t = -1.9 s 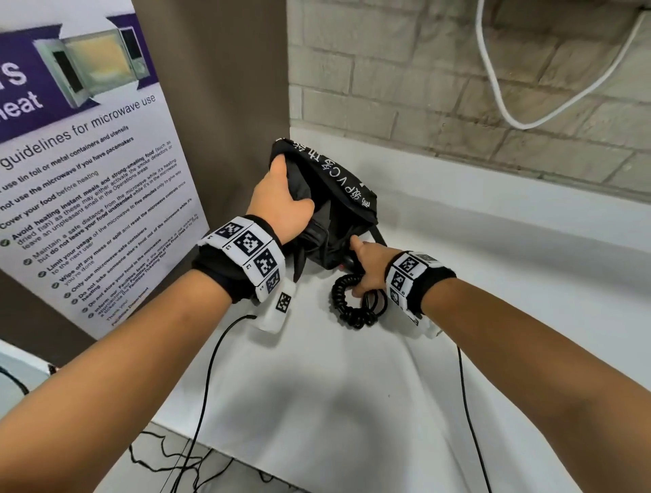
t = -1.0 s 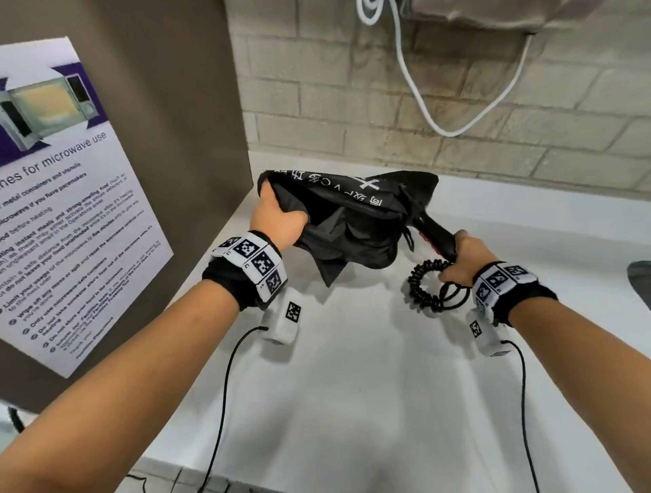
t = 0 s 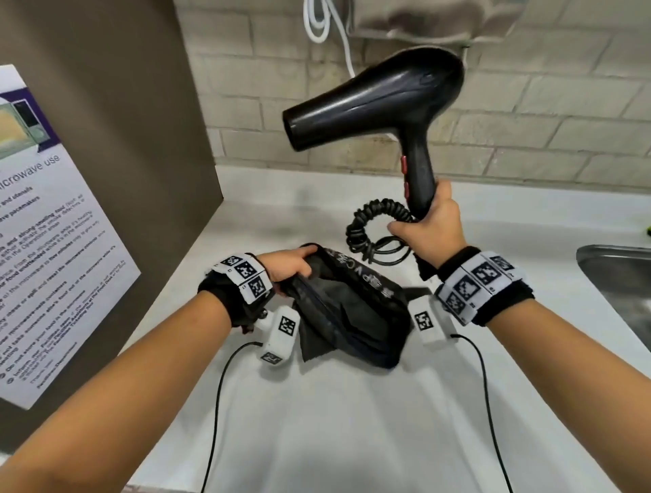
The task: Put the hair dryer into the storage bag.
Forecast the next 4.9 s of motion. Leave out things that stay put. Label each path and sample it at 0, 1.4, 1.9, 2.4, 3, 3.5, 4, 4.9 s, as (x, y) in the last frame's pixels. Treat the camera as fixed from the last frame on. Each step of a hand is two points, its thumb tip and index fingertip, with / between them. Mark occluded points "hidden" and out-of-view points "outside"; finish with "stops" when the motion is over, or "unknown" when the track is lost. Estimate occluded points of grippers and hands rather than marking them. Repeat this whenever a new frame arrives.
black hair dryer with coiled cord: (405, 110) (330, 234) (327, 238) (344, 250) (347, 251) (326, 237) (316, 232) (326, 224)
black fabric storage bag: (348, 307) (318, 291) (323, 294) (340, 294) (337, 291) (317, 284) (312, 277) (316, 265)
left hand: (310, 279)/(323, 251) (274, 238)/(286, 189) (282, 220)/(305, 197) (344, 264)/(349, 239) (346, 254)/(346, 232) (321, 241)/(320, 219) (310, 238)/(309, 218) (320, 231)/(317, 210)
right hand: (392, 222)/(420, 195) (397, 264)/(388, 236) (397, 269)/(381, 245) (395, 268)/(380, 244) (379, 276)/(395, 239) (396, 283)/(380, 279) (372, 270)/(367, 273) (374, 240)/(387, 242)

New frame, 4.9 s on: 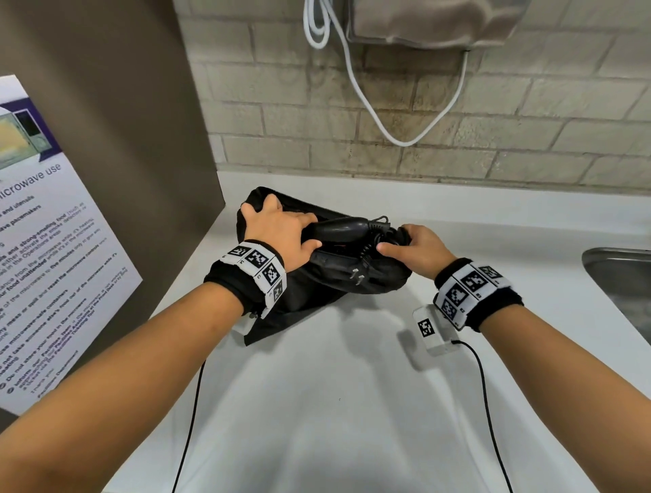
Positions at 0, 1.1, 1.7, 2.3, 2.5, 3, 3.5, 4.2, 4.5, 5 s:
black hair dryer with coiled cord: (328, 230) (371, 211) hidden hidden hidden hidden hidden hidden hidden hidden
black fabric storage bag: (317, 270) (363, 252) (353, 263) (338, 262) (334, 265) (346, 258) (350, 265) (338, 257) (338, 264) (349, 273)
left hand: (321, 237)/(318, 215) (309, 232)/(293, 188) (302, 226)/(284, 208) (287, 198)/(298, 196) (286, 204)/(290, 196) (285, 198)/(287, 189) (310, 206)/(310, 206) (312, 208)/(312, 192) (319, 212)/(332, 201) (343, 221)/(340, 214)
right hand: (376, 245)/(390, 247) (467, 177)/(466, 190) (431, 243)/(433, 207) (425, 237)/(443, 240) (437, 218)/(443, 229) (428, 223)/(426, 225) (399, 244)/(395, 230) (364, 205)/(358, 203) (343, 213)/(337, 194) (335, 224)/(362, 239)

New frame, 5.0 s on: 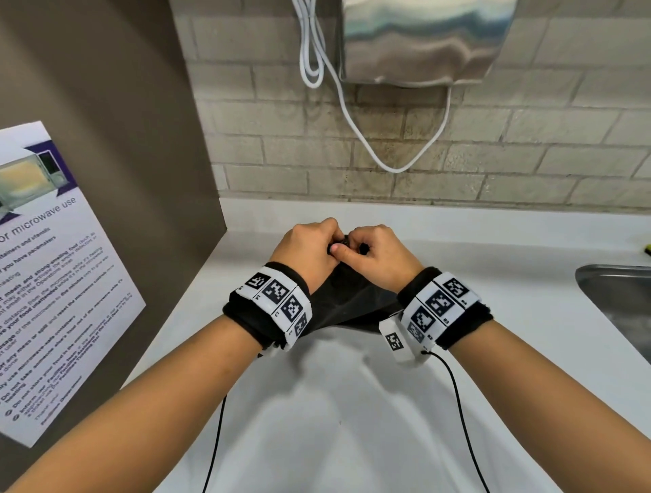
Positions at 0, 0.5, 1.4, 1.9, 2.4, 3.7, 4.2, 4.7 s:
black fabric storage bag: (346, 295) (345, 292) (342, 293) (336, 285) (284, 292) (273, 262) (268, 246) (270, 245)
left hand: (339, 245)/(337, 238) (348, 237)/(343, 233) (273, 260)/(298, 269) (275, 251)/(288, 218) (224, 249)/(239, 229) (245, 275)/(229, 228) (240, 259)/(223, 219) (237, 250)/(226, 228)
right hand: (332, 247)/(357, 262) (357, 231)/(360, 253) (442, 259)/(438, 276) (427, 249)/(428, 259) (366, 243)/(372, 253) (304, 259)/(317, 237) (291, 234)/(314, 227) (314, 240)/(324, 231)

